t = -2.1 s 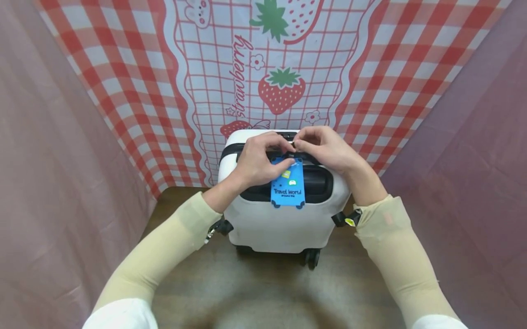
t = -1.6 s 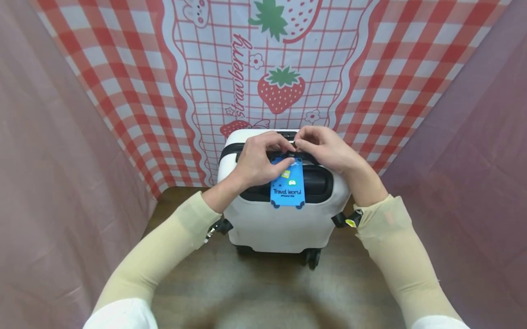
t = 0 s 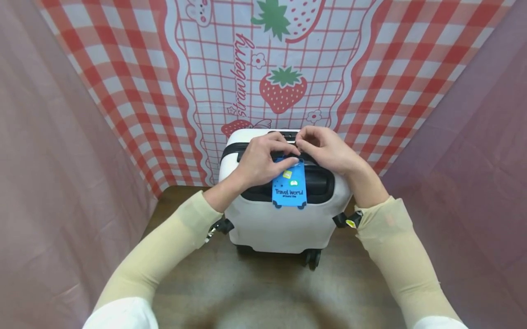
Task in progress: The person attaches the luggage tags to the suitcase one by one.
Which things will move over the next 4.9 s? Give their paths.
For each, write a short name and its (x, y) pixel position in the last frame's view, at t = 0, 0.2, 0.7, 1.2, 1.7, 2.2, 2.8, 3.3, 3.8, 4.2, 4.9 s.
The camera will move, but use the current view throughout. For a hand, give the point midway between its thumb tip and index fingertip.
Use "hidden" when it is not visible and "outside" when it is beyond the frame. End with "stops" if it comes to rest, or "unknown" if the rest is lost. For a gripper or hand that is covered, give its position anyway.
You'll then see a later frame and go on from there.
left hand: (302, 158) (302, 158) (302, 158) (301, 157) (302, 158) (301, 156) (303, 155) (303, 152) (304, 148) stops
right hand: (299, 144) (297, 145) (299, 147) (301, 144) (298, 145) (302, 144) (303, 143) (306, 139) (309, 137) (311, 137) (316, 135)

